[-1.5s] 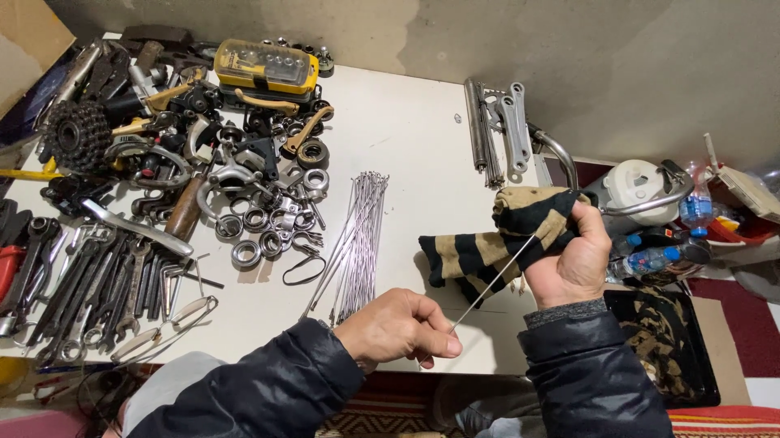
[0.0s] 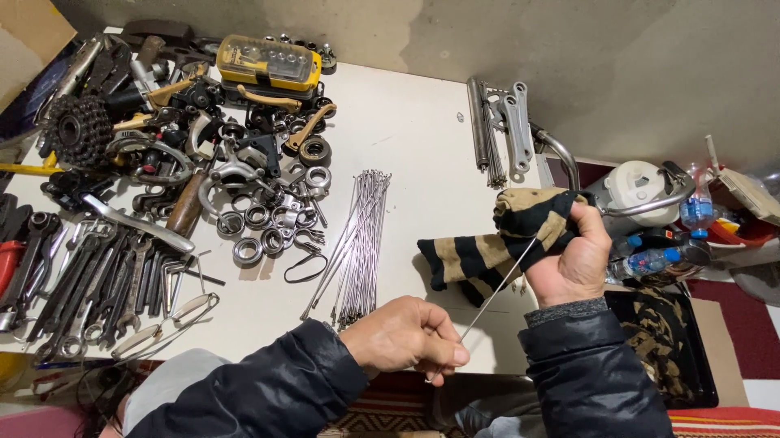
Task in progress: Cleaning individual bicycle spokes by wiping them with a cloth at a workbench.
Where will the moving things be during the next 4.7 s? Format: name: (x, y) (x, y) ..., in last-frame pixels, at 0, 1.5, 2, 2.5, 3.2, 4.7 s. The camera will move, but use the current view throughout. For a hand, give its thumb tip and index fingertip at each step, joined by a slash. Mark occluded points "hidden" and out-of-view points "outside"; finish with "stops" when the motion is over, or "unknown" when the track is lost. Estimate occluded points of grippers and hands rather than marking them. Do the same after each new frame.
thin steel bicycle spoke: (497, 290) (494, 289) (493, 286) (491, 285) (456, 267) (460, 272)
black and tan striped cloth: (507, 240) (506, 244) (506, 243) (503, 243) (452, 257) (468, 262)
left hand: (465, 359)/(454, 358) (464, 352)/(453, 350) (467, 350)/(456, 345) (464, 347)/(455, 349) (447, 301)/(456, 302) (453, 314)/(435, 313)
right hand: (564, 202)/(547, 185) (555, 206)/(543, 189) (556, 206)/(546, 193) (550, 205)/(539, 191) (474, 237)/(472, 232) (485, 229)/(484, 233)

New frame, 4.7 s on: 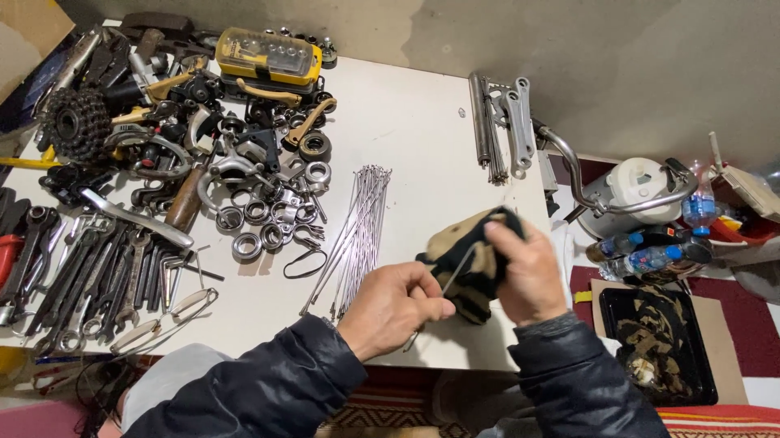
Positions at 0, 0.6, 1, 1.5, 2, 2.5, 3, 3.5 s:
thin steel bicycle spoke: (459, 268) (487, 274) (447, 242) (482, 278) (459, 243) (478, 250) (464, 257) (461, 252)
black and tan striped cloth: (468, 258) (504, 250) (450, 279) (498, 249) (449, 271) (490, 254) (469, 260) (457, 267)
left hand: (453, 310)/(435, 308) (458, 323)/(461, 328) (437, 295)/(427, 288) (453, 317)/(463, 323) (433, 284)/(444, 289) (441, 281)/(448, 276) (438, 278)/(449, 280) (435, 273)/(439, 267)
right hand: (486, 225)/(484, 228) (545, 204)/(537, 200) (439, 259)/(443, 256) (542, 198)/(546, 193) (452, 246)/(454, 241) (521, 210)/(520, 206) (500, 219)/(491, 220) (472, 230)/(467, 232)

